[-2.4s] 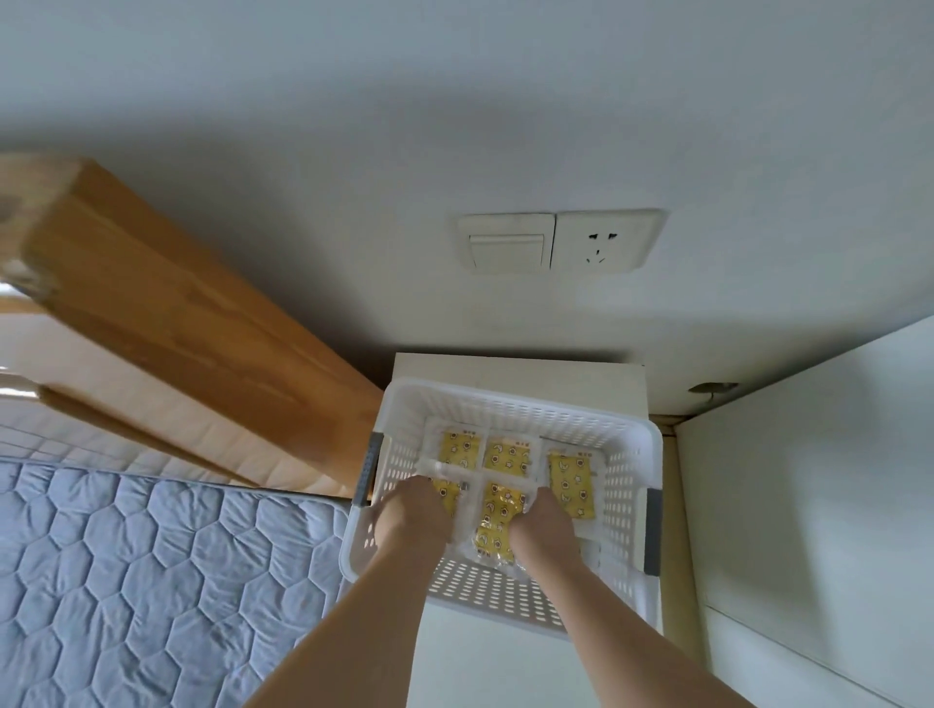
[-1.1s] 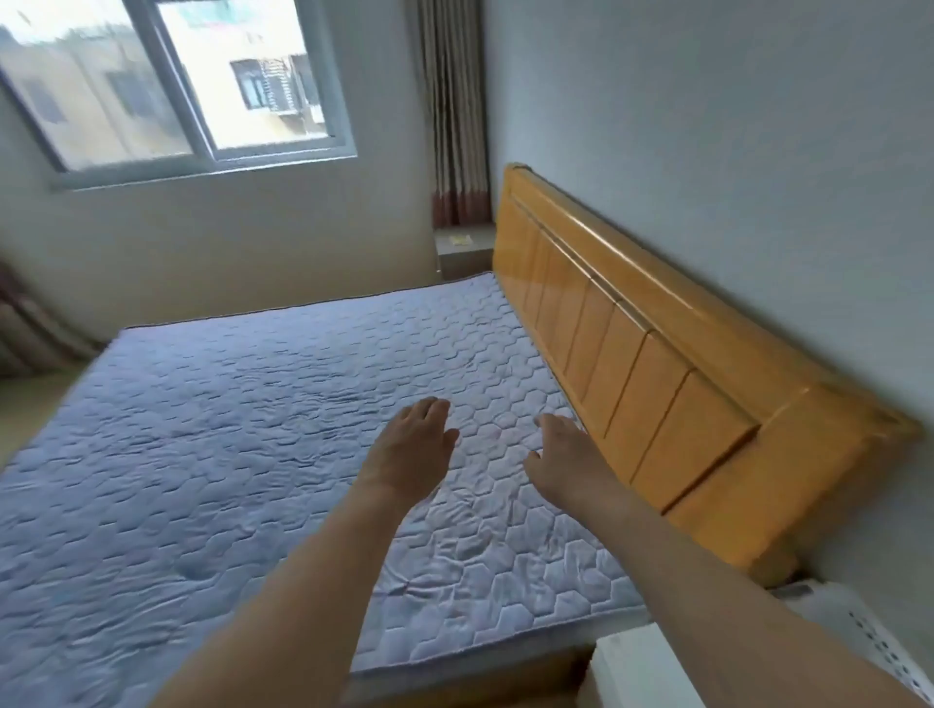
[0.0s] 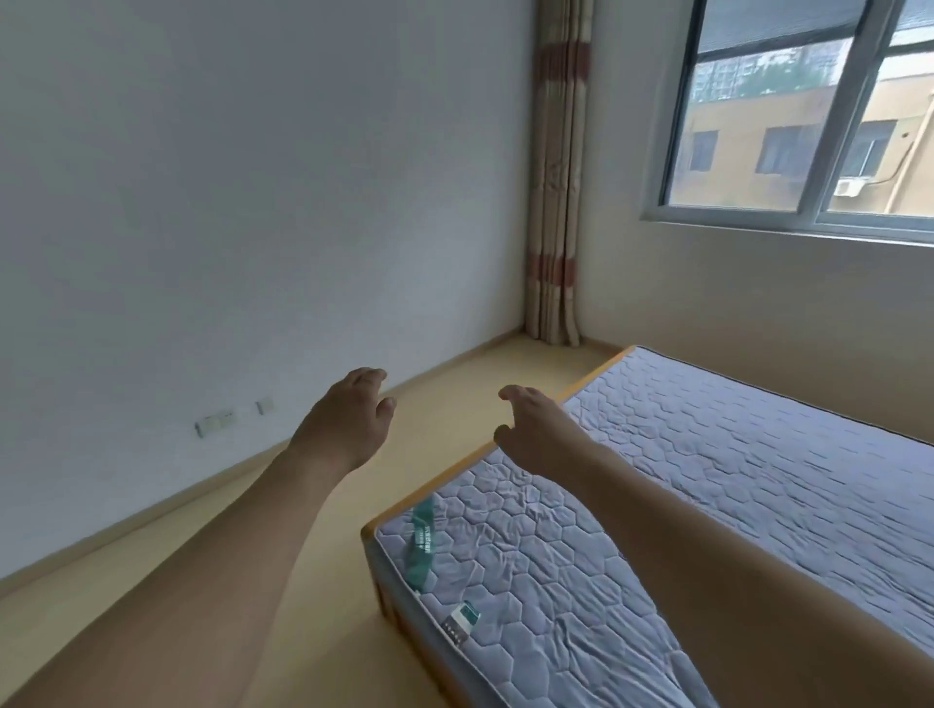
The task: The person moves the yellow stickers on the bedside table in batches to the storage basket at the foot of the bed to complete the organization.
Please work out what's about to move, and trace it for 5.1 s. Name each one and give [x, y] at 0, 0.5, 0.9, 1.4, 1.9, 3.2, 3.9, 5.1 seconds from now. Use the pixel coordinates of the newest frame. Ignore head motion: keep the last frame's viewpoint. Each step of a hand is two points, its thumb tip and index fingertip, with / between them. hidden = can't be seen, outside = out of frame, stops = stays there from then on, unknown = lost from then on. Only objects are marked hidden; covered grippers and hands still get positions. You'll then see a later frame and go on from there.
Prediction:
left hand: [390, 397]/[383, 372] [260, 293]/[256, 282] [218, 244]/[219, 237] [266, 225]/[268, 220] [330, 210]/[333, 205] [527, 177]/[532, 171] [610, 180]/[617, 175] [791, 191]/[803, 190]
right hand: [506, 429]/[503, 392] [339, 308]/[338, 294] [278, 260]/[281, 249] [301, 242]/[304, 235] [355, 223]/[359, 217] [538, 187]/[546, 182] [620, 186]/[631, 182] [788, 200]/[803, 198]

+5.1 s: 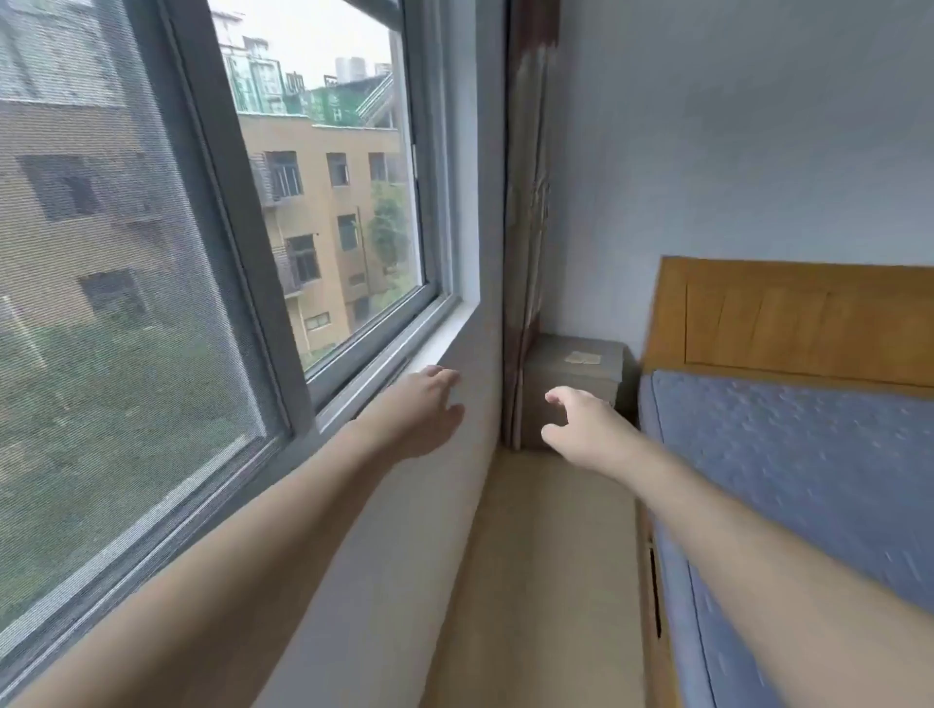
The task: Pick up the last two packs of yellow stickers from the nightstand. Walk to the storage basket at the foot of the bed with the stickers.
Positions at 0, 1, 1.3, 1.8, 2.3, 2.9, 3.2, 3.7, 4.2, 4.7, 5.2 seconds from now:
yellow sticker pack: hidden [576, 357] [576, 357] [576, 357] [577, 356] [573, 372] [567, 371] [585, 336] [643, 284] [729, 297] [765, 410]
yellow sticker pack: hidden [592, 359] [592, 359] [592, 359] [591, 358] [589, 382] [586, 378] [616, 344] [671, 293] [745, 321] [720, 448]
left hand: [459, 401]/[455, 377] [554, 277]/[552, 276] [563, 266]/[558, 269] [573, 279]/[567, 280] [578, 335]/[571, 339] [583, 352]/[572, 355] [572, 354]/[569, 354] [587, 319]/[584, 319] [639, 267]/[638, 267] [711, 276]/[715, 274] [732, 365]/[741, 366]
right hand: [549, 427]/[546, 394] [597, 288]/[601, 281] [605, 270]/[610, 265] [612, 282]/[615, 284] [602, 334]/[605, 337] [588, 357]/[596, 363] [593, 359]/[594, 357] [621, 324]/[616, 324] [670, 276]/[665, 274] [727, 296]/[727, 304] [686, 401]/[693, 392]

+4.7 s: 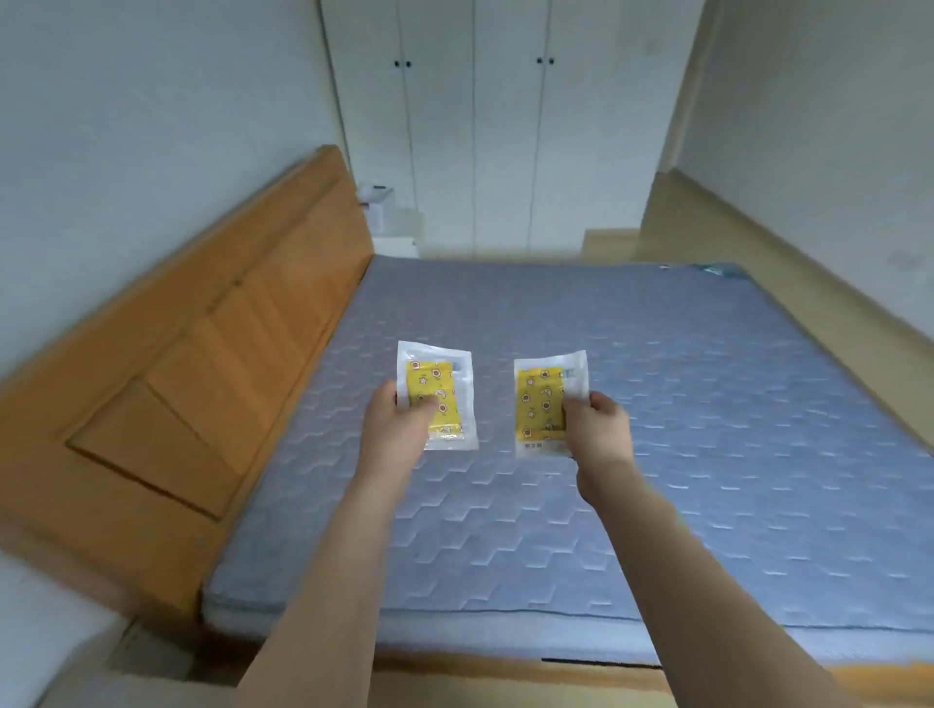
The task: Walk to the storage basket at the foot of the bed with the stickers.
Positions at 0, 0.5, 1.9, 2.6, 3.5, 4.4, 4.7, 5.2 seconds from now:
yellow sticker pack: [436, 397] outside outside outside outside [843, 127] [785, 114] [697, 119]
yellow sticker pack: [547, 403] outside outside outside outside [868, 128] [804, 115] [711, 115]
left hand: [432, 398]/[431, 388] outside outside outside outside [869, 114]/[866, 112] [809, 101]/[805, 101] [718, 105]/[712, 106]
right hand: [575, 402]/[563, 412] outside outside outside outside [894, 113]/[887, 116] [825, 103]/[823, 102] [730, 102]/[725, 103]

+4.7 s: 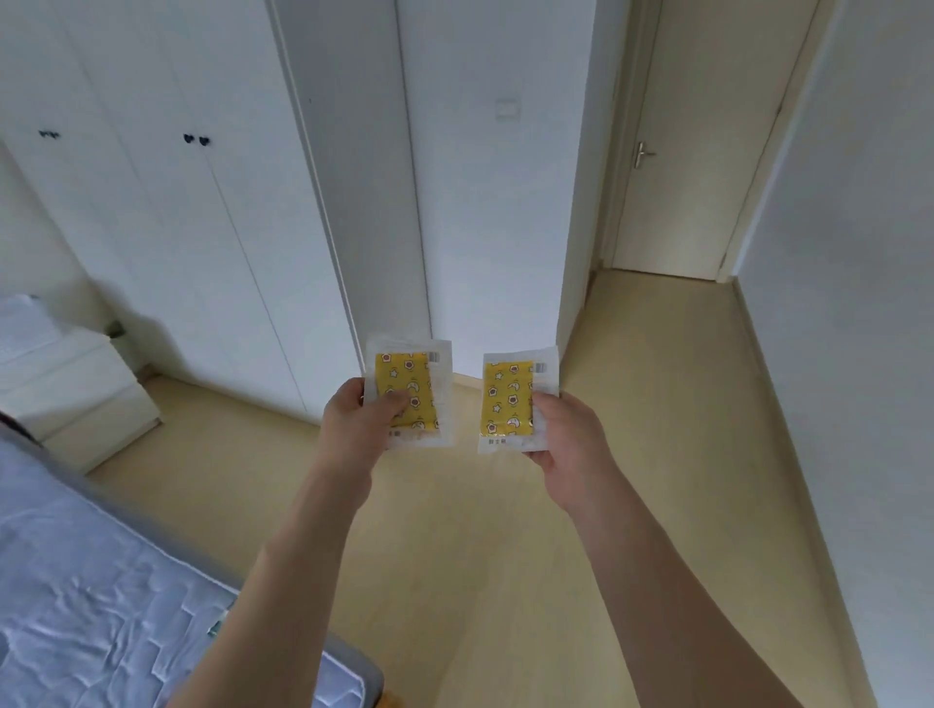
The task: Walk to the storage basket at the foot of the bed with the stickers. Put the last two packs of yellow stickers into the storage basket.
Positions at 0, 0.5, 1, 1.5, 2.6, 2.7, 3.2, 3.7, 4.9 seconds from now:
yellow sticker pack: [409, 391] [308, 296] [230, 264] [154, 229] outside outside outside outside outside
yellow sticker pack: [514, 400] [372, 290] [286, 249] [200, 219] [10, 221] outside outside [4, 300] [22, 313]
left hand: [404, 396]/[404, 386] [305, 298]/[301, 295] [228, 264]/[224, 263] [155, 227]/[149, 226] outside outside outside outside [21, 315]/[19, 315]
right hand: [529, 404]/[516, 395] [378, 288]/[368, 287] [289, 245]/[283, 246] [206, 215]/[198, 212] [15, 216]/[8, 213] [3, 215]/outside outside [15, 298]/[13, 299] [25, 286]/[24, 287]

